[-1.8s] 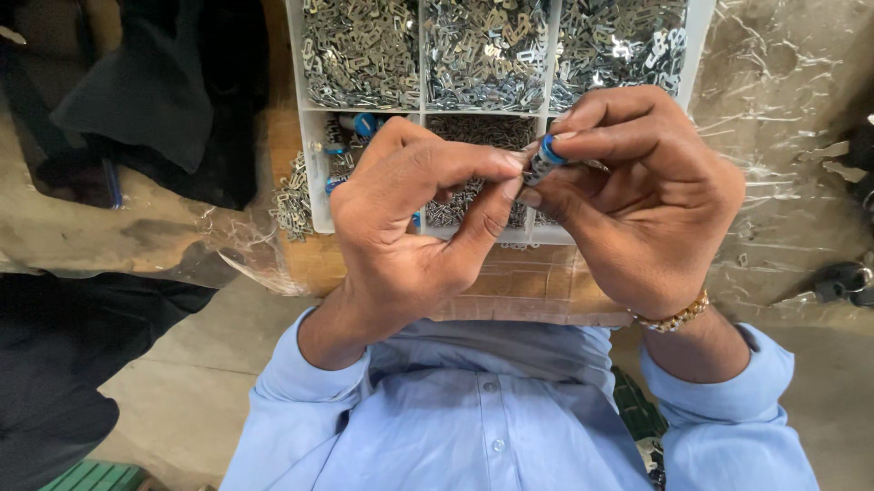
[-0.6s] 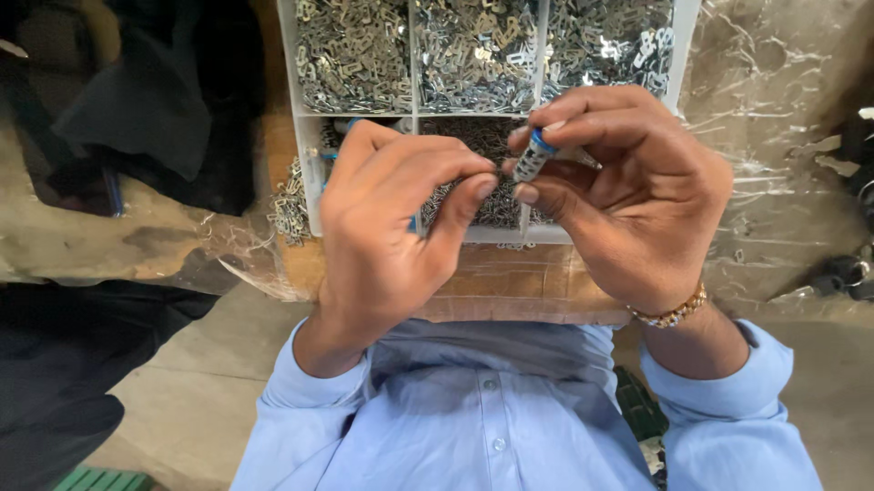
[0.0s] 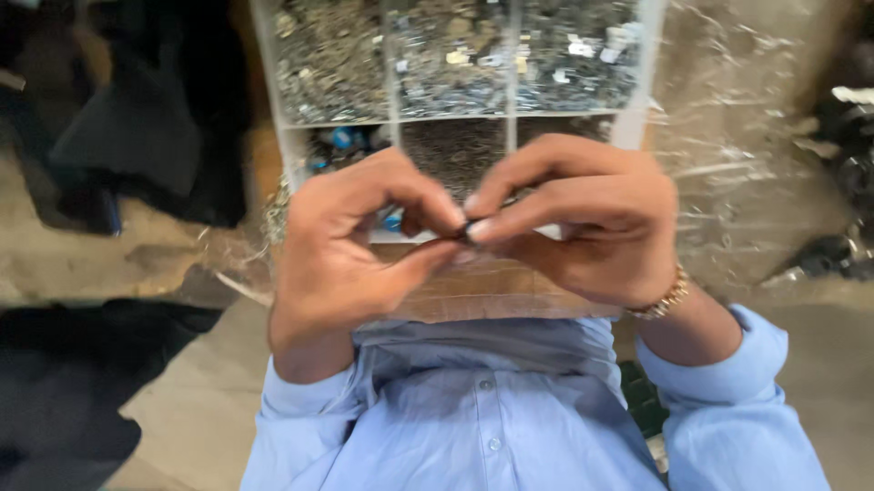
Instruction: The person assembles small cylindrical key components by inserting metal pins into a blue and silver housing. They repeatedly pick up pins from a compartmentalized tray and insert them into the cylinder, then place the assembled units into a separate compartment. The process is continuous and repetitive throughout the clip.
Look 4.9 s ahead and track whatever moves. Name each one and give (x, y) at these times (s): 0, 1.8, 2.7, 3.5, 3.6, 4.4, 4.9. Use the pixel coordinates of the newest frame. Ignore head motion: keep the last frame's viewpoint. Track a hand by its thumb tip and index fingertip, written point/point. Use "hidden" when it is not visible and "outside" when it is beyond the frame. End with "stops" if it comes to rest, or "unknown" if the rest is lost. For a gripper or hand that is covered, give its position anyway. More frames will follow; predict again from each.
blue and silver lock cylinder: (468, 232) (637, 340) (695, 257) (606, 357) (566, 367) (534, 347) (592, 367)
left hand: (472, 241)/(453, 213) (836, 166)/outside (527, 311)/(550, 297) (499, 314)/(497, 278) (500, 320)/(494, 276) (507, 361)/(528, 351) (566, 329)/(583, 310)
right hand: (483, 236)/(487, 219) (619, 361)/(656, 334) (665, 273)/(717, 254) (587, 378)/(626, 342) (553, 395)/(575, 355) (528, 362)/(536, 329) (585, 393)/(599, 352)

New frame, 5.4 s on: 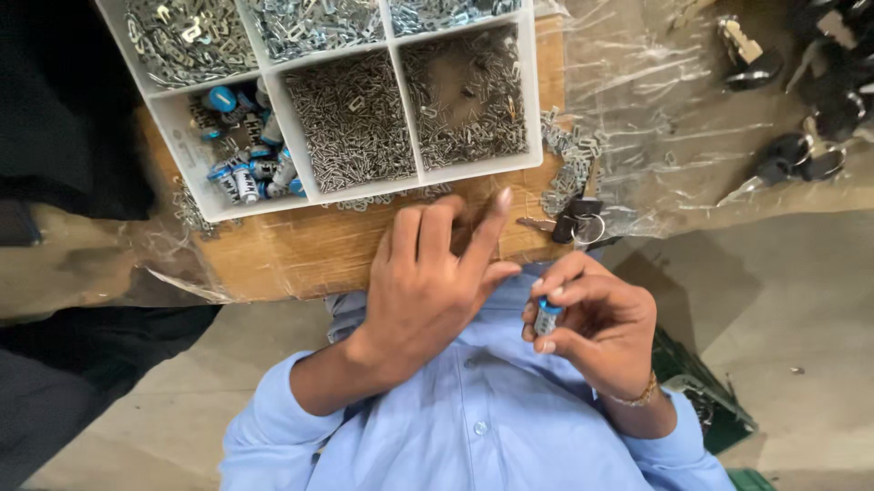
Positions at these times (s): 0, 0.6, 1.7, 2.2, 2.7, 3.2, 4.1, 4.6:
blue and silver lock cylinder: (546, 316) (495, 300) (577, 304) (506, 302) (462, 299) (382, 349) (431, 308) (434, 307)
left hand: (498, 268)/(491, 211) (478, 302)/(466, 293) (475, 253)/(486, 215) (422, 289)/(417, 275) (425, 337)/(440, 320) (358, 358)/(339, 322) (292, 255)/(265, 258) (316, 310)/(309, 293)
right hand: (538, 341)/(553, 301) (489, 325)/(499, 278) (565, 328)/(582, 287) (501, 325)/(511, 280) (464, 329)/(461, 286) (414, 358)/(393, 323) (431, 331)/(427, 289) (434, 333)/(430, 287)

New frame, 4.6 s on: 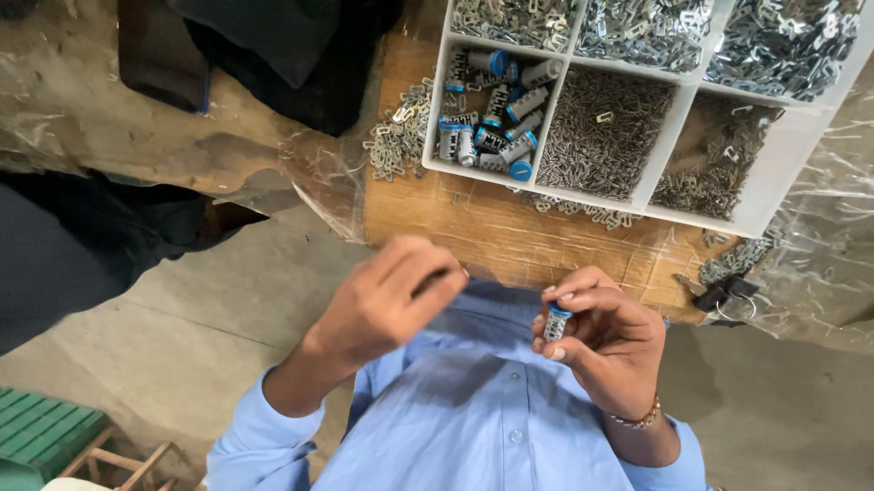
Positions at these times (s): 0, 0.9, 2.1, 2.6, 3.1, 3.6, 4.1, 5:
blue and silver lock cylinder: (556, 322) (529, 368) (619, 356) (668, 373) (623, 342) (607, 336) (815, 380) (557, 305)
black-headed keys on a ring: (724, 293) (724, 293) (724, 293) (724, 293) (724, 293) (724, 293) (738, 295) (515, 290)
left hand: (457, 284)/(467, 266) (512, 337)/(523, 323) (620, 360)/(632, 329) (666, 307)/(710, 265) (555, 263)/(556, 260) (601, 349)/(615, 340) (734, 317)/(742, 282) (530, 313)/(527, 285)
right hand: (545, 346)/(562, 302) (530, 386)/(529, 356) (614, 377)/(631, 338) (655, 394)/(679, 358) (611, 361)/(641, 323) (595, 361)/(619, 318) (823, 398)/(828, 366) (570, 310)/(569, 295)

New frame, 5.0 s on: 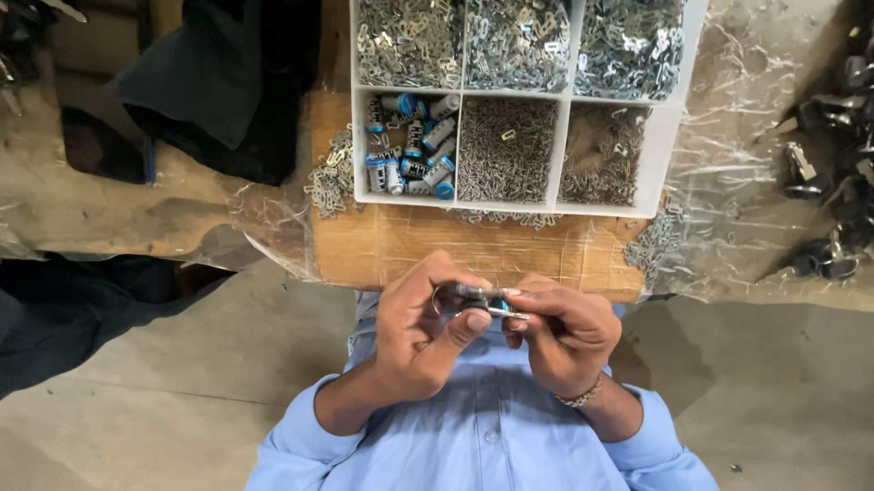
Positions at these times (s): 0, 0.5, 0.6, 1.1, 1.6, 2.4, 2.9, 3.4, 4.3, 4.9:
black-headed keys on a ring: (466, 299) (485, 395) hidden hidden hidden hidden hidden hidden hidden hidden
blue and silver lock cylinder: hidden hidden hidden (450, 177) (579, 120) (565, 141) (556, 144) (558, 145) (561, 141) (561, 156)
left hand: (477, 317)/(471, 292) (489, 407)/(521, 398) (474, 273)/(452, 196) (480, 172)/(452, 149) (508, 147)/(508, 134) (550, 141)/(541, 131) (552, 149)/(542, 130) (539, 149)/(536, 136) (544, 141)/(542, 127) (546, 160)/(520, 153)
right hand: (516, 308)/(513, 295) (536, 386)/(533, 336) (561, 370)/(569, 297) (542, 192)/(548, 131) (603, 119)/(594, 102) (559, 167)/(582, 129) (548, 159)/(573, 131) (551, 160)/(576, 132) (553, 166)/(581, 129) (548, 168)/(570, 145)

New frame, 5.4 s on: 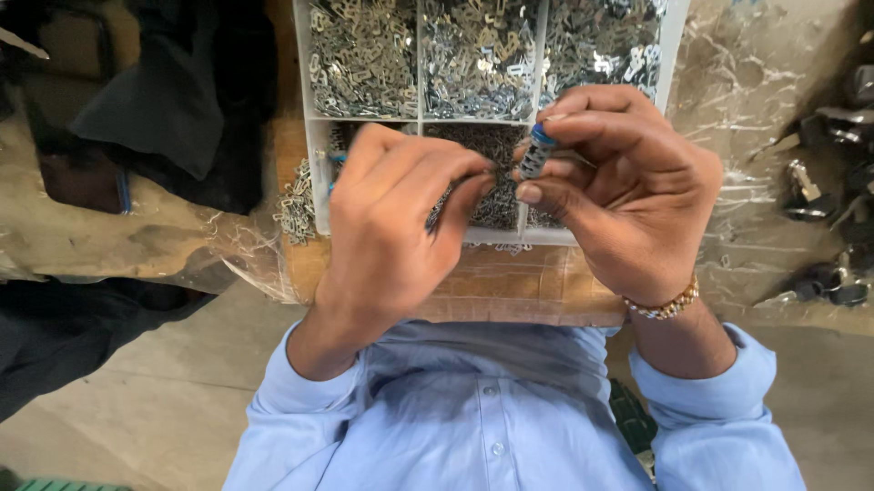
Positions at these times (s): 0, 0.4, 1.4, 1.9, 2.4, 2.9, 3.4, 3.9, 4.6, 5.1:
blue and silver lock cylinder: (535, 151) (537, 159) (469, 209) (654, 180) (645, 375) (620, 345) (583, 335) (734, 362) (703, 266) (676, 373)
black-headed keys on a ring: hidden hidden hidden hidden hidden hidden (461, 247) (646, 348) (637, 291) (637, 291)
left hand: (486, 180)/(480, 167) (490, 179)/(490, 164) (474, 218)/(459, 185) (518, 250)/(544, 217) outside outside (445, 285)/(506, 237) (611, 377)/(619, 369) (518, 331)/(544, 309) (546, 320)/(562, 275)
right hand: (529, 180)/(556, 126) (530, 182)/(561, 142) (493, 233)/(486, 214) (637, 246)/(670, 169) (626, 395)/(658, 370) (594, 370)/(635, 342) (566, 357)/(593, 322) (704, 389)/(757, 363) (670, 282)/(720, 263) (649, 400)/(695, 366)

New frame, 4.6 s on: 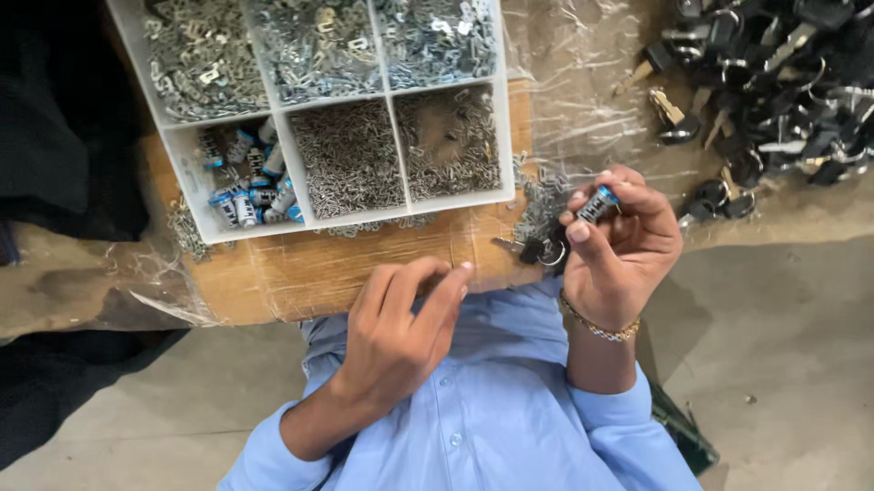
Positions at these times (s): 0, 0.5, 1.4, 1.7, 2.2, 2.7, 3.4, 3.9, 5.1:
blue and silver lock cylinder: (597, 206) (591, 314) (421, 323) (366, 365) (414, 324) (435, 320) (483, 337) (467, 323) (536, 347)
left hand: (442, 306)/(457, 278) (462, 289)/(465, 241) (387, 331)/(371, 321) (339, 358)/(320, 341) (296, 313)/(285, 303) (405, 350)/(404, 325) (420, 294)/(409, 255) (448, 327)/(440, 319) (459, 297)/(455, 253)
right hand: (571, 228)/(611, 200) (573, 345)/(606, 303) (419, 347)/(423, 309) (398, 373)/(382, 344) (415, 348)/(414, 305) (431, 347)/(433, 305) (480, 361)/(484, 314) (462, 341)/(469, 301) (527, 374)/(540, 328)

